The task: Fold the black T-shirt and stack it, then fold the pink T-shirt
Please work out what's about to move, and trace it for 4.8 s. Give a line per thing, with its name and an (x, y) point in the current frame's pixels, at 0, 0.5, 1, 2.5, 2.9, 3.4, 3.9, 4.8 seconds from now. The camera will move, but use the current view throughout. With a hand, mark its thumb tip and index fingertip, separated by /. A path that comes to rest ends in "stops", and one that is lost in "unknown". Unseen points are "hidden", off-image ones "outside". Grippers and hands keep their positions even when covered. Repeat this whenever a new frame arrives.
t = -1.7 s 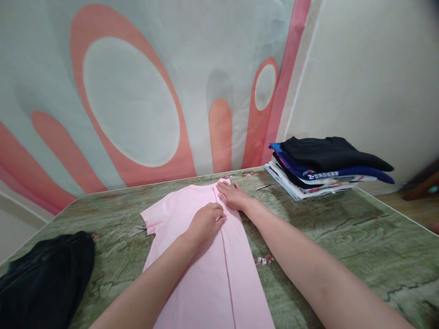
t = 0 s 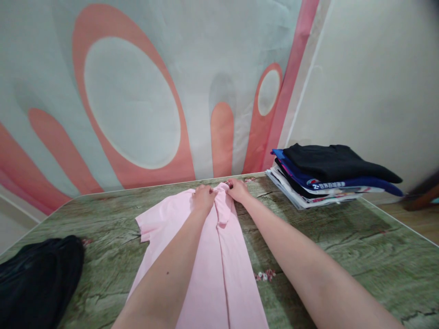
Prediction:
pink T-shirt: (199, 254) (200, 255) (201, 256) (198, 253) (200, 255) (201, 255) (200, 256) (204, 268)
left hand: (217, 192)/(213, 194) (217, 192)/(213, 194) (217, 192)/(214, 194) (218, 190)/(216, 192) (216, 188)/(217, 188) (229, 199)/(230, 199) (239, 218)/(235, 203) outside/(279, 303)
right hand: (229, 189)/(227, 183) (229, 188)/(225, 185) (228, 190)/(228, 189) (226, 224)/(223, 223) (224, 226)/(223, 226) (239, 213)/(232, 217) (243, 207)/(236, 209) (235, 216)/(226, 209)

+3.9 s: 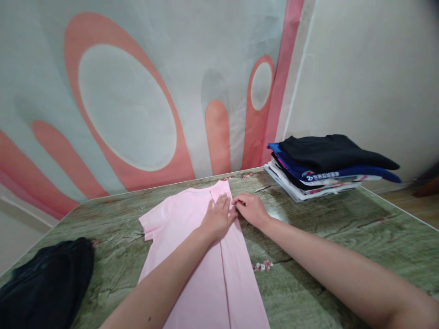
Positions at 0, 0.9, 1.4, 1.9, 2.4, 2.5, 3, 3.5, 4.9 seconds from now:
pink T-shirt: (200, 251) (202, 270) (215, 259) (213, 258) (216, 262) (215, 262) (216, 253) stops
left hand: (237, 214)/(233, 200) outside/(273, 291) outside outside/(281, 296) outside/(287, 306) outside/(282, 290) (220, 222)/(215, 206) (228, 214)/(224, 201) (223, 226)/(222, 210)
right hand: (240, 203)/(233, 206) (233, 212)/(224, 206) (241, 203)/(233, 196) (242, 203)/(234, 197) (241, 204)/(235, 198) (242, 204)/(234, 198) (242, 204)/(234, 198) (237, 202)/(230, 193) (232, 211)/(228, 200)

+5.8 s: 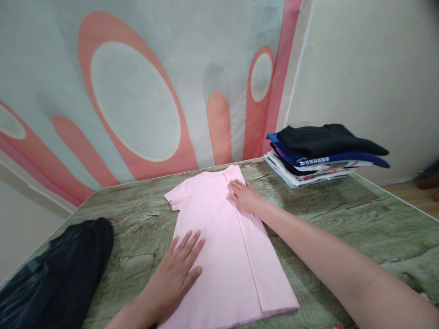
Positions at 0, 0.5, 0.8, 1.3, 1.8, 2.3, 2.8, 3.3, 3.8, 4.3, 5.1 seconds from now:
pink T-shirt: (217, 226) (217, 226) (217, 226) (222, 223) (224, 224) (224, 225) (225, 224) (224, 225) (223, 225) (222, 224) (220, 221)
left hand: (200, 269)/(206, 241) (208, 197)/(211, 196) (221, 177)/(222, 176) (227, 177)/(227, 177) (229, 177)/(229, 176) (230, 177)/(230, 176) (228, 175)/(228, 175) (225, 176)/(225, 176) (223, 174)/(225, 173) (225, 173)/(226, 164) (226, 169)/(223, 172)
right hand: (231, 195)/(228, 187) (239, 183)/(233, 181) (251, 223)/(241, 228) (256, 253)/(251, 257) (264, 265)/(263, 267) (270, 267)/(268, 271) (276, 262)/(273, 268) (268, 273)/(263, 276) (262, 274)/(254, 276) (254, 262)/(237, 254) (247, 242)/(239, 233)

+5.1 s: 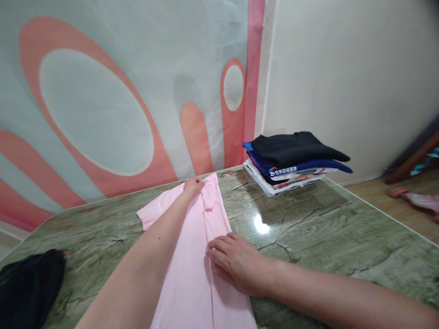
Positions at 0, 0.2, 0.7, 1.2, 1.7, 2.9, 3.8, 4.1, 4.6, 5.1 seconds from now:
pink T-shirt: (195, 242) (197, 241) (197, 242) (197, 242) (195, 243) (179, 256) stops
left hand: (204, 181)/(202, 185) (203, 182)/(201, 184) (206, 179)/(209, 176) (222, 186)/(219, 178) (219, 188)/(219, 179) outside/(247, 301) (219, 306)/(227, 271) (213, 294)/(226, 283) (199, 277)/(210, 275) (203, 271)/(214, 267)
right hand: (217, 270)/(209, 260) (219, 284)/(205, 279) (220, 285)/(208, 281) (221, 285)/(211, 282) (229, 233)/(218, 232) (231, 246)/(221, 229) (210, 200)/(214, 189) (211, 216)/(214, 201) (212, 263)/(210, 237) outside/(205, 291)

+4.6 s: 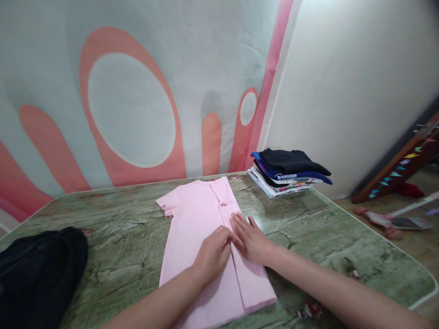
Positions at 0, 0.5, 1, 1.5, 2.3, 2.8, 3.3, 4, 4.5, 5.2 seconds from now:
left hand: (228, 245)/(237, 243) (229, 243)/(236, 241) (228, 260)/(238, 239) (225, 270)/(239, 245) (243, 304)/(258, 281) (238, 266)/(243, 242) unknown
right hand: (234, 239)/(229, 222) (247, 286)/(235, 253) (228, 221)/(224, 208) (235, 230)/(230, 218) (221, 200)/(219, 192) (218, 193)/(219, 186) (222, 203)/(221, 194) (222, 217)/(220, 203) (223, 236)/(218, 218) (219, 280)/(206, 253)

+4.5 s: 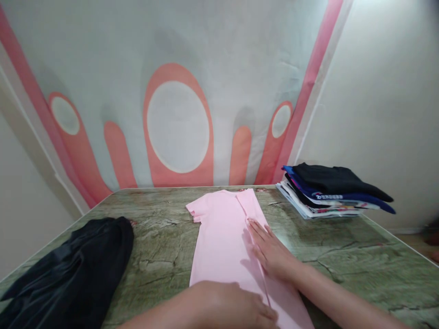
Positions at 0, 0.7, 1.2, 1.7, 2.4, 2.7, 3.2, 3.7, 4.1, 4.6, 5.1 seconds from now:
pink T-shirt: (235, 246) (235, 246) (235, 246) (238, 246) (249, 246) (250, 244) (250, 243) (252, 245) (253, 248) stops
left hand: outside (190, 209)/(194, 208) (185, 202)/(186, 200) (196, 200)/(195, 199) (241, 194)/(242, 193) (240, 190)/(241, 188) (241, 193)/(242, 191) (241, 215)/(236, 203) (238, 228)/(233, 213) outside/(274, 293) (252, 235)/(243, 216)
right hand: (252, 248)/(247, 228) (249, 296)/(236, 263) outside outside/(193, 322) (234, 328)/(235, 325) outside/(246, 320) (246, 324)/(250, 316) (253, 259)/(246, 251) (259, 246)/(251, 244) (268, 236)/(261, 237) (264, 239)/(259, 241)

